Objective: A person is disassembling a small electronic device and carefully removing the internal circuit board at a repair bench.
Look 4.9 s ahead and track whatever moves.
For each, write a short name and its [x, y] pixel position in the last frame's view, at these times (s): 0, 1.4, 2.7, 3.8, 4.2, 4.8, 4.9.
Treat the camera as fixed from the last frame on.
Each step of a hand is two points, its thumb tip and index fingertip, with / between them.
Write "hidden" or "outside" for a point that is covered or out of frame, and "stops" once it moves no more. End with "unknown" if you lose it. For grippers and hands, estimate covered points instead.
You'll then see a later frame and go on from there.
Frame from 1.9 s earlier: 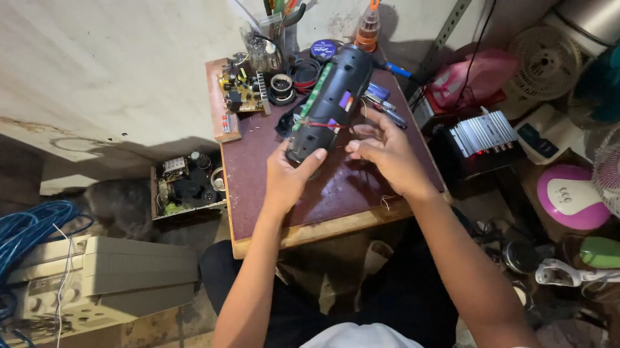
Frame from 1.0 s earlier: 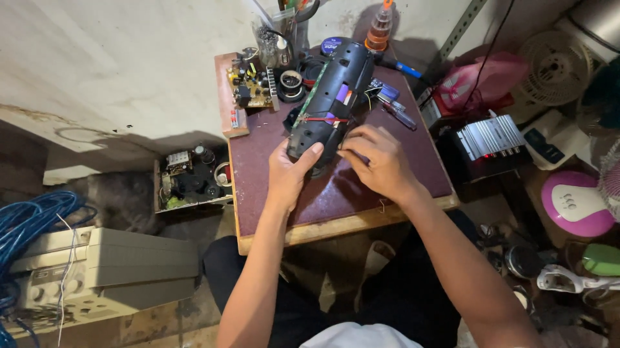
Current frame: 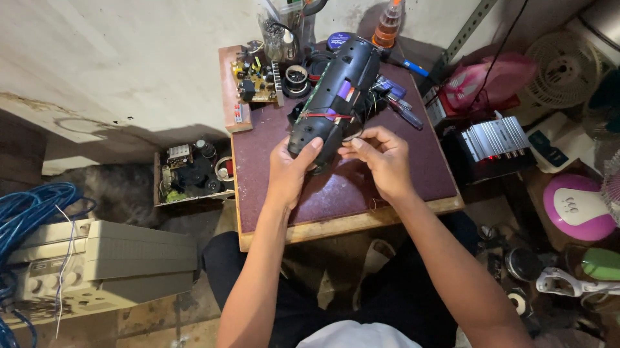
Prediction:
black casing half with circuit boards: [335, 100] [338, 102] [338, 103] [340, 105] [343, 105] [363, 137] [367, 142]
left hand: [323, 138]/[315, 143] [328, 141]/[318, 145] [328, 148]/[319, 146] [329, 149]/[322, 147] [332, 152]/[323, 147] [349, 194]/[334, 176] [347, 197]/[333, 182]
right hand: [354, 140]/[356, 139] [347, 144]/[350, 142] [349, 147]/[346, 148] [351, 145]/[346, 149] [353, 152]/[345, 153] [417, 95]/[399, 106] [421, 96]/[394, 106]

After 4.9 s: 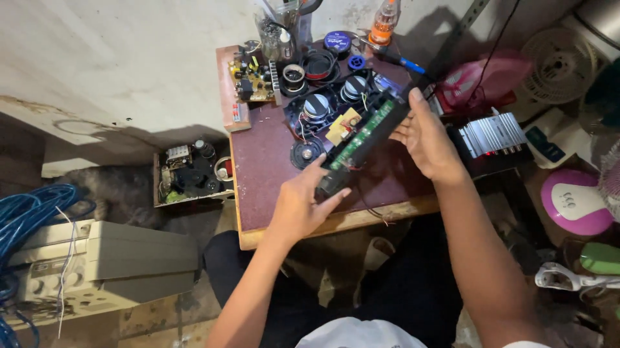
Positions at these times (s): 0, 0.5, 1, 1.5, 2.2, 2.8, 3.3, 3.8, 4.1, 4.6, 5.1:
left hand: [344, 194]/[331, 179] [352, 216]/[344, 176] [333, 154]/[329, 148] [324, 149]/[324, 146] [320, 142]/[323, 144] [326, 147]/[327, 146] [317, 143]/[320, 147] [294, 139]/[303, 140] [309, 137]/[318, 144] [311, 141]/[316, 145] [298, 135]/[302, 134]
right hand: [416, 93]/[390, 104] [418, 107]/[402, 112] [418, 94]/[389, 96] [414, 122]/[397, 123] [418, 105]/[386, 107] [425, 104]/[393, 98] [421, 104]/[393, 102] [423, 105]/[395, 104] [425, 105]/[396, 101] stops

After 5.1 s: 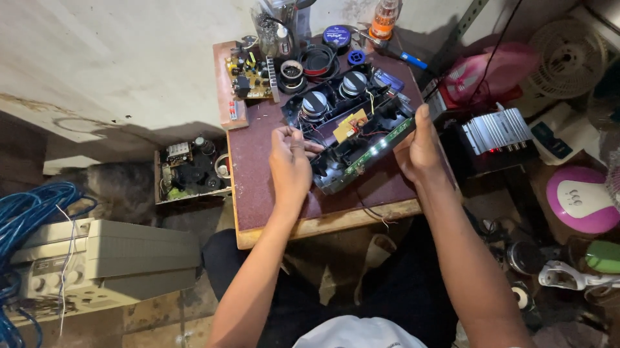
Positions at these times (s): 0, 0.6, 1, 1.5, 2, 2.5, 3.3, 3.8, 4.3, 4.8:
black casing half with circuit boards: [363, 145] [367, 146] [368, 148] [364, 149] [362, 145] [367, 148] [365, 148] [368, 147] [367, 148] [379, 146]
left hand: [295, 134]/[300, 133] [329, 143]/[328, 144] [322, 142]/[324, 144] [292, 132]/[295, 133] [298, 157]/[295, 145] [326, 149]/[326, 149] [284, 127]/[285, 128] [310, 136]/[311, 133] [317, 139]/[322, 142] [276, 137]/[278, 148]
right hand: [424, 104]/[393, 95] [422, 103]/[392, 94] [424, 105]/[389, 111] [421, 107]/[391, 101] [427, 103]/[392, 98] [421, 109]/[391, 101] [426, 103]/[392, 95] [431, 101]/[397, 91] [425, 112]/[395, 105] [453, 106]/[413, 88]

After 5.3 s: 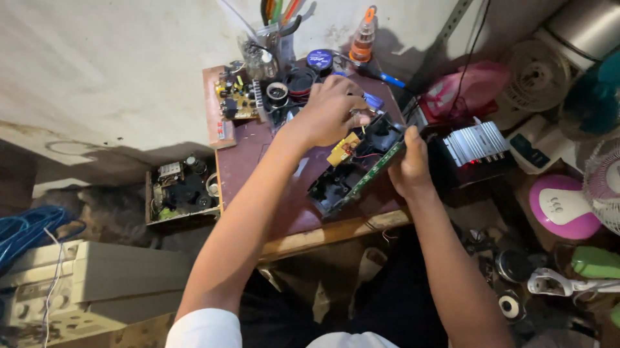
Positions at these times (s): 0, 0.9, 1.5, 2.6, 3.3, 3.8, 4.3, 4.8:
black casing half with circuit boards: [357, 166] [357, 179] [363, 183] [339, 175] [340, 179] stops
black casing half with two speakers: [291, 115] [327, 115] [324, 117] [326, 124] [325, 116] stops
round black speaker diaphragm: [285, 167] [285, 167] [285, 167] [285, 167] [269, 151] [250, 136] [297, 100] [287, 101]
left hand: [368, 122]/[366, 112] [325, 120]/[322, 84] [327, 144]/[316, 85] [322, 123]/[313, 77] [276, 159]/[258, 145] [255, 139]/[246, 136] [305, 113]/[303, 106] [283, 133]/[274, 107]
right hand: [408, 125]/[377, 117] [408, 147]/[389, 143] [412, 156]/[398, 151] [392, 168]/[385, 154] [386, 160]/[385, 145] [385, 162]/[387, 145] [391, 165]/[389, 147] [353, 133]/[359, 86]

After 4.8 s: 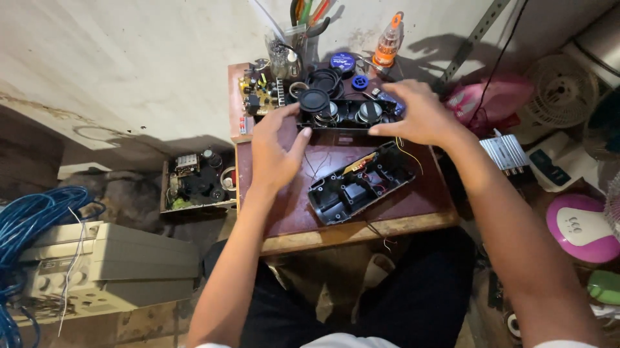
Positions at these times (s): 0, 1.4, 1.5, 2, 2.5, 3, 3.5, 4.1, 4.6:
black casing half with circuit boards: [361, 184] [330, 163] [329, 165] [328, 168] [329, 169] [345, 164] [335, 158] [329, 172] [332, 152]
black casing half with two speakers: [349, 118] [440, 75] [487, 79] [599, 186] [515, 241] [485, 229] [479, 231] stops
round black speaker diaphragm: [314, 100] [424, 31] [479, 41] [607, 157] hidden hidden hidden hidden hidden
left hand: [307, 131]/[301, 105] [317, 191]/[298, 156] [317, 193]/[298, 158] [321, 196]/[300, 158] [323, 194]/[300, 155] [332, 200]/[303, 142] [312, 198]/[287, 138] [309, 213]/[276, 143] [297, 179]/[297, 131]
right hand: [374, 136]/[384, 90] [451, 108]/[466, 59] [490, 118]/[507, 63] [555, 208]/[613, 201] [501, 216]/[509, 246] [486, 206]/[491, 228] [488, 216]/[502, 225] [411, 155]/[417, 147] [375, 122]/[375, 141]

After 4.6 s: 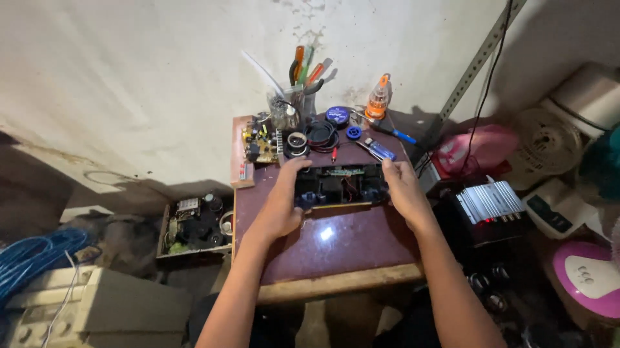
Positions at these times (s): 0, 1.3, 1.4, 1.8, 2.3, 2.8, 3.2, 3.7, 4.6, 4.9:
black casing half with circuit boards: [342, 185] [357, 176] [360, 177] [360, 182] [359, 183] [361, 187] [362, 187] [364, 191] stops
left hand: [308, 210]/[310, 163] [351, 212]/[310, 175] [353, 217]/[311, 179] [351, 218]/[294, 176] [348, 215]/[292, 174] [348, 221]/[290, 180] [347, 220]/[288, 179] [348, 228]/[289, 188] [349, 229]/[289, 199] [349, 228]/[287, 201]
right hand: [387, 158]/[386, 176] [392, 191]/[421, 160] [393, 194]/[426, 161] [388, 208]/[434, 167] [386, 214]/[437, 170] [385, 219]/[438, 174] [382, 222]/[441, 176] [380, 228]/[444, 180] [384, 226]/[437, 178] [391, 226]/[434, 174]

